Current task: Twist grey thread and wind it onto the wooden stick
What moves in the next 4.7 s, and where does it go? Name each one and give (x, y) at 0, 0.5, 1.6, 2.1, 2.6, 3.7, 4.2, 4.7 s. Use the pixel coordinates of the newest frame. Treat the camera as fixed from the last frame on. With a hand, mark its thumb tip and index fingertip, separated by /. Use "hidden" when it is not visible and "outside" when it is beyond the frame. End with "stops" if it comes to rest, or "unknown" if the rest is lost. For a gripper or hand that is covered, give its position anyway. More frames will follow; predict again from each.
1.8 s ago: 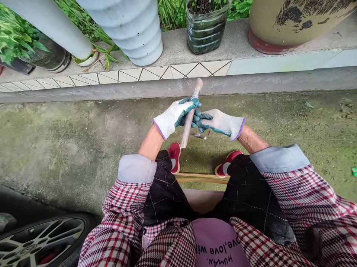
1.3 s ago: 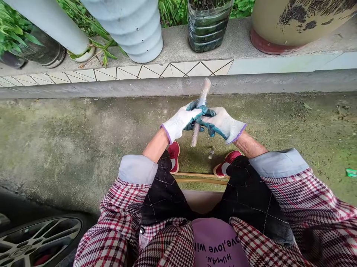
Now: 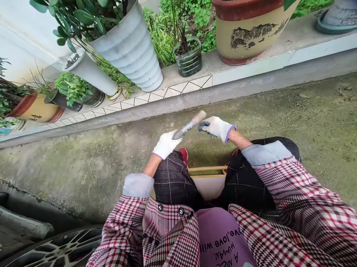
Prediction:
thick wooden stick wound with grey thread: (189, 127) (190, 139) (198, 139) (202, 152) (197, 131) (186, 126) (194, 142) (198, 138)
thin wooden stick wound with grey thread: (198, 143) (198, 147) (211, 164) (212, 161) (212, 158) (209, 154) (208, 151) (207, 148)
left hand: (181, 139)/(181, 135) (180, 140)/(181, 140) (185, 144)/(188, 143) (190, 163)/(195, 163) (194, 146)/(191, 146) (192, 137)/(189, 137) (184, 148)/(187, 146) (194, 152)/(195, 152)

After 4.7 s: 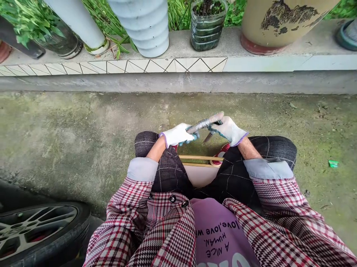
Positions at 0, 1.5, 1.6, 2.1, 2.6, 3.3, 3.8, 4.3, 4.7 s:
thick wooden stick wound with grey thread: (202, 125) (197, 119) (200, 117) (208, 111) (208, 123) (207, 138) (211, 125) (210, 109) (204, 115)
thin wooden stick wound with grey thread: (209, 137) (201, 143) (191, 138) (195, 140) (189, 145) (181, 148) (188, 148) (199, 116) (192, 123)
left hand: (195, 140)/(196, 140) (198, 112)/(196, 113) (198, 111)/(198, 112) (201, 124)/(201, 124) (201, 137)/(200, 138) (199, 132)/(199, 132) (199, 131)/(204, 127) (192, 121)/(192, 113) (201, 126)/(198, 120)
right hand: (208, 125)/(208, 127) (205, 128)/(205, 124) (208, 124)/(208, 118) (212, 116)/(212, 122) unknown

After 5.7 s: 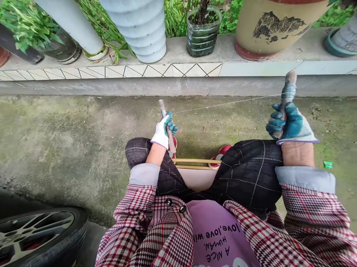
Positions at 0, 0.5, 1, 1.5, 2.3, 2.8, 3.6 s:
thick wooden stick wound with grey thread: (286, 101) (289, 101) (296, 103) (286, 100) (267, 111) (301, 109) (264, 127)
thin wooden stick wound with grey thread: (167, 126) (168, 125) (169, 125) (158, 114) (135, 117) (177, 137) (193, 145)
left hand: (173, 112)/(170, 116) (172, 115)/(169, 118) (174, 116)/(172, 116) (164, 109)/(157, 109) (130, 105)/(133, 101) (188, 152)/(187, 134) (211, 162)/(197, 136)
right hand: (285, 103)/(276, 110) (282, 104)/(278, 108) (288, 105)/(285, 108) (281, 103)/(274, 107) (262, 114)/(258, 117) (258, 130)/(259, 122) (216, 159)/(218, 154)

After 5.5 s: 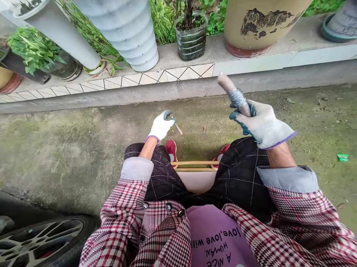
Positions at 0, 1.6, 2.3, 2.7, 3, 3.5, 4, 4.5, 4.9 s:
thick wooden stick wound with grey thread: (240, 102) (208, 133) (202, 148) (210, 127) (208, 124) (205, 122) (201, 135) (207, 127) (203, 151)
thin wooden stick wound with grey thread: hidden (177, 125) (177, 125) (177, 125) (177, 125) (178, 132) (179, 139) (181, 146) (182, 146)
right hand: (233, 116)/(232, 110) (207, 129)/(210, 128) (205, 153)/(207, 153) (212, 134)/(215, 135) (208, 132)/(212, 133) (202, 130)/(206, 128) (202, 142)/(203, 140) (204, 135)/(204, 134) (209, 154)/(212, 153)

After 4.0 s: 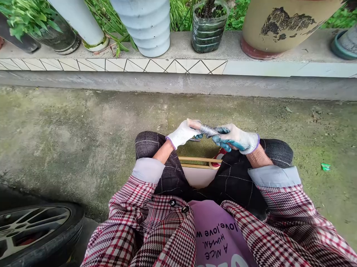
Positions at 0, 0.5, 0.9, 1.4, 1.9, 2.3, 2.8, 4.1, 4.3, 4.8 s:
thick wooden stick wound with grey thread: (210, 131) (218, 124) (207, 148) (215, 121) (207, 148) (213, 124) (206, 147) (209, 140) (211, 131) (218, 129)
thin wooden stick wound with grey thread: (191, 133) (192, 140) (193, 141) (194, 141) (194, 142) (193, 143) (190, 141) (193, 145) stops
right hand: (211, 139)/(210, 137) (215, 132)/(213, 131) (213, 151)/(216, 151) (213, 129)/(215, 129) (212, 152)/(215, 150) (213, 131)/(216, 132) (212, 152)/(213, 152) (214, 143)/(217, 143) (214, 137)/(216, 137) (216, 139)/(215, 136)

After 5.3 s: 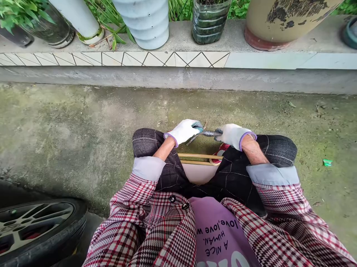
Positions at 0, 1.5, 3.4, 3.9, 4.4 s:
thick wooden stick wound with grey thread: (211, 133) (216, 118) (213, 120) (206, 140) (212, 127)
thin wooden stick wound with grey thread: (192, 139) (199, 138) (195, 141) (191, 143) (187, 145)
right hand: (216, 137)/(218, 136) (214, 127)/(215, 126) (215, 128)/(217, 128) (212, 147)/(212, 146) (215, 132)/(216, 132)

